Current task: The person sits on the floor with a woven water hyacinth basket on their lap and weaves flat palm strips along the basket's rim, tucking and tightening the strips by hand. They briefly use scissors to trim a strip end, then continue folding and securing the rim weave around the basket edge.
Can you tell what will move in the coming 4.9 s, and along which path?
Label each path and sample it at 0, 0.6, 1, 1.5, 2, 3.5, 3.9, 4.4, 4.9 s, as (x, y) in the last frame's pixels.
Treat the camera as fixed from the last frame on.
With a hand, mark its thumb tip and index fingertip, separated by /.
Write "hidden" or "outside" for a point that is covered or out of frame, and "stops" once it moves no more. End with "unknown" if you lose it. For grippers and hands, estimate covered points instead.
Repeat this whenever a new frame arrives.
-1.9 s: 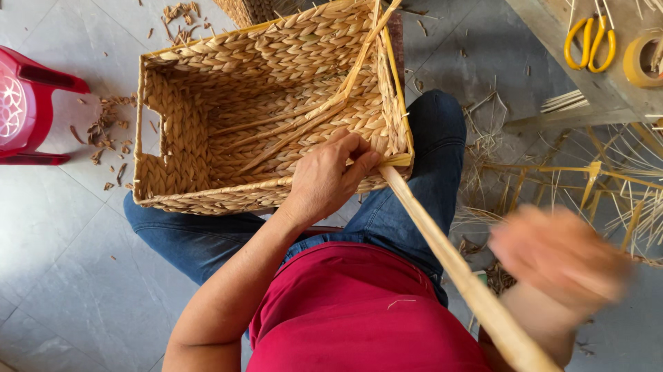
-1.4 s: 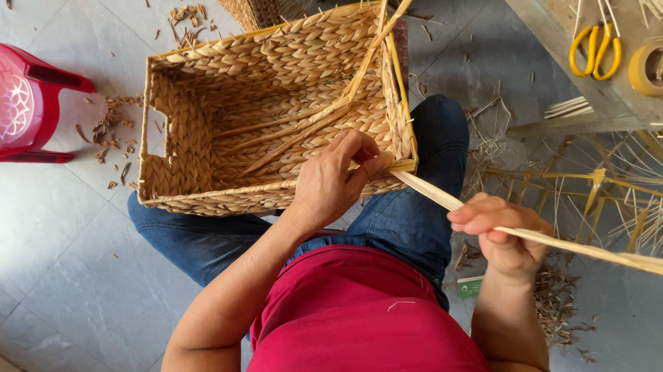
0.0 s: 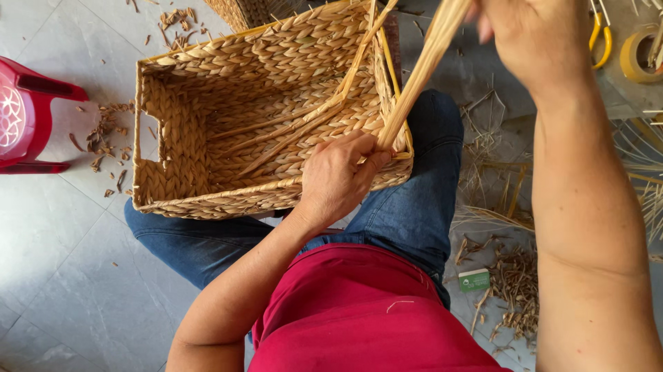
flat pale weaving strip: (427, 60) (396, 63) (382, 63) (388, 85) (398, 175) (462, 59) (433, 62) (428, 67) (390, 74)
left hand: (390, 155)/(378, 156) (391, 163)/(377, 158) (391, 168)/(374, 154) (378, 166)/(376, 161) (375, 158)/(364, 160) (396, 163)/(393, 159) (399, 170)/(391, 160) (390, 170)/(381, 161) (386, 169)/(378, 155)
right hand: outside/(458, 22) (407, 16)/(395, 33) (389, 33)/(385, 53) (421, 97)/(416, 67) (437, 223)/(441, 217) (495, 12)/(507, 0) outside (450, 10)/(423, 32) (380, 42)/(372, 63)

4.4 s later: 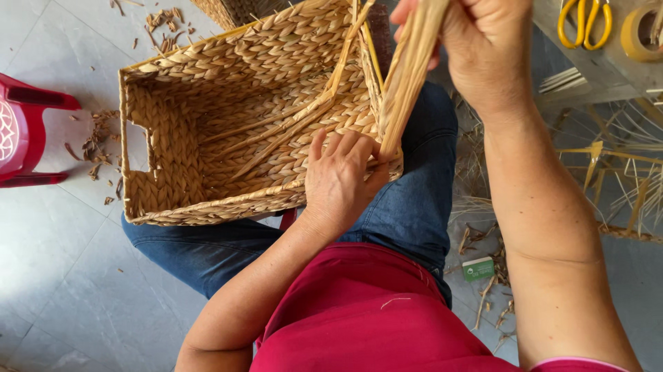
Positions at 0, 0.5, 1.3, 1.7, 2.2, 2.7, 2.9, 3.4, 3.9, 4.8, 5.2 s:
woven water hyacinth basket: (259, 117) (262, 117) (258, 117) (257, 116) (257, 115) (255, 114) (255, 114) (266, 121) (317, 111) (314, 109) (328, 105)
flat pale weaving strip: (414, 57) (378, 65) (375, 119) (521, 240) (519, 167) (434, 57) (422, 56) (381, 65) (338, 91) (333, 178) (336, 170)
left hand: (384, 165)/(374, 155) (379, 163)/(370, 150) (381, 158)/(363, 156) (381, 157)/(364, 159) (384, 175)/(383, 160) (395, 160)/(386, 152) (397, 158)/(385, 155) (365, 150)/(351, 154) (293, 177)/(276, 190) (242, 200)/(248, 200) (243, 196)/(247, 195)
right hand: outside/(408, 20) (365, 32)/(359, 55) (412, 191)/(414, 186) (506, 231)/(510, 214) (522, 170)/(492, 175) (464, 4)/outside outside (379, 31)/(371, 13) (458, 62)/(450, 71) (431, 158)/(432, 149) (445, 150)/(446, 140)

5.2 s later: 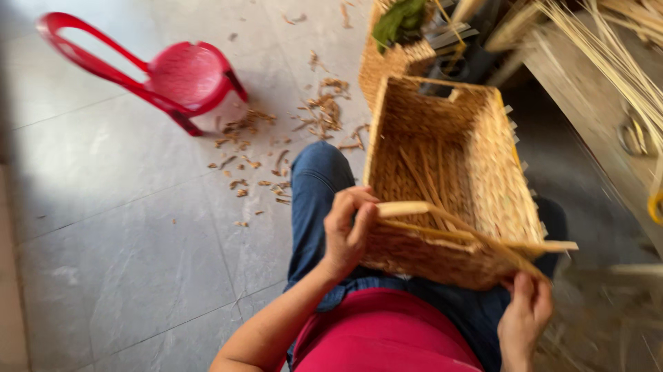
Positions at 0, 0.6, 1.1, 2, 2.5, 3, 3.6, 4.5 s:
flat pale weaving strip: (456, 222) (411, 207) (443, 179) (396, 159) (385, 161) (370, 189) (362, 295) (393, 315)
left hand: (369, 205)/(371, 207) (349, 201)/(359, 199) (369, 219)/(368, 202) (369, 224)/(361, 203) (370, 226)/(353, 214) (356, 259)/(354, 254) (355, 216)/(356, 202) (365, 225)/(370, 206)
right hand: (527, 274)/(529, 266) (436, 241)/(448, 207) (490, 162)/(495, 154) (416, 141)/(403, 152) (402, 152)/(393, 163) (407, 166)/(405, 154) outside (373, 295)/(371, 281)

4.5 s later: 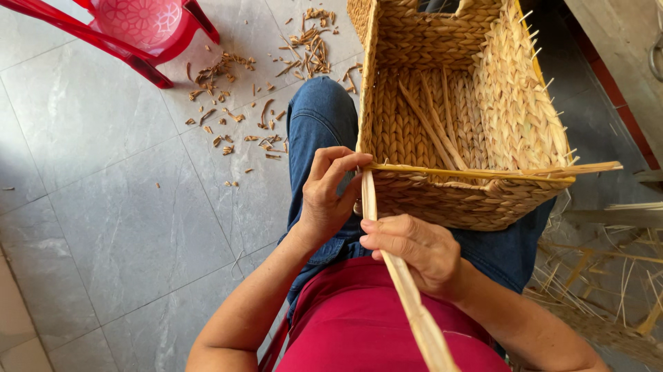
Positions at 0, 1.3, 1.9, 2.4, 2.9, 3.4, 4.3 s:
flat pale weaving strip: (396, 269) (387, 96) (384, 96) (377, 130) (370, 200) (352, 240) (497, 244)
left hand: (361, 175)/(366, 154) (372, 172)/(361, 153) (372, 172)/(358, 152) (367, 160)/(364, 157) (366, 158)/(359, 156) (366, 154)/(355, 144) (370, 174)/(376, 155)
right hand: (374, 249)/(371, 235) (398, 65)/(385, 73) (394, 62)/(381, 73) (400, 109)/(398, 94) (385, 282)/(377, 274) (370, 225)/(370, 211) (458, 239)/(460, 229)

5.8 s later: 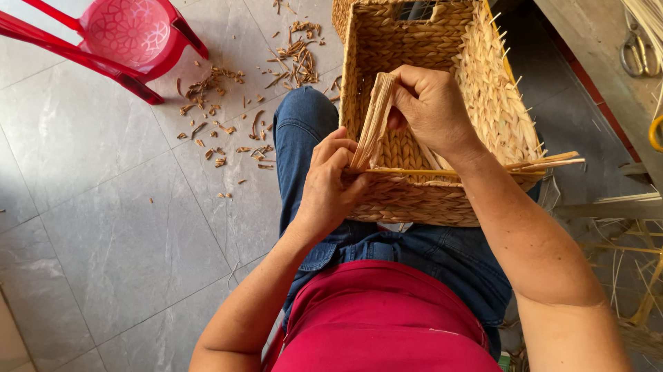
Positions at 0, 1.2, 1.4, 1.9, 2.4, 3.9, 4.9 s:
flat pale weaving strip: (377, 109) (369, 112) (372, 112) (370, 127) (361, 145) (464, 255) (384, 113)
left hand: (365, 177)/(354, 169) (358, 176)/(348, 163) (359, 176)/(350, 162) (361, 173)/(356, 167) (348, 160)/(350, 164) (363, 171)/(372, 165) (373, 178)/(369, 168)
right hand: (383, 86)/(377, 96) (377, 92)/(368, 108) (378, 91)/(371, 108) (381, 117)/(381, 131) (373, 189)/(371, 185) (409, 217)/(402, 198) (386, 91)/(380, 89)

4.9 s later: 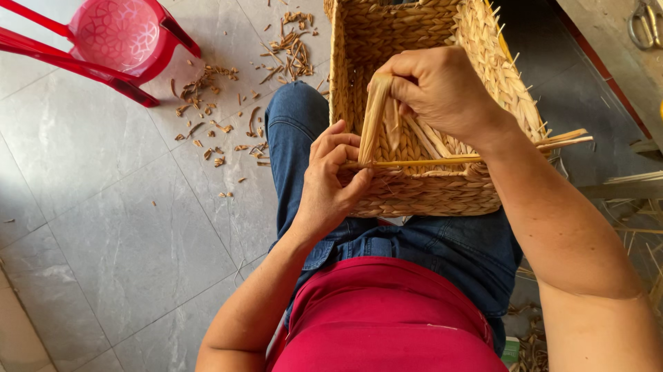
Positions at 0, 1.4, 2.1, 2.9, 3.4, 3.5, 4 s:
flat pale weaving strip: (377, 105) (379, 107) (379, 127) (416, 225) (456, 247) (436, 262) (402, 108)
left hand: (370, 172)/(365, 162) (375, 173)/(363, 162) (363, 159)/(360, 161) (361, 155)/(359, 161) (364, 170)/(370, 160) (361, 171)/(372, 161) (375, 175)/(375, 162)
right hand: (377, 82)/(372, 80) (380, 80)/(370, 84) (398, 138)/(402, 114) (430, 235)/(419, 220) (431, 236)/(422, 221) (416, 249)/(408, 231) (396, 102)/(404, 76)

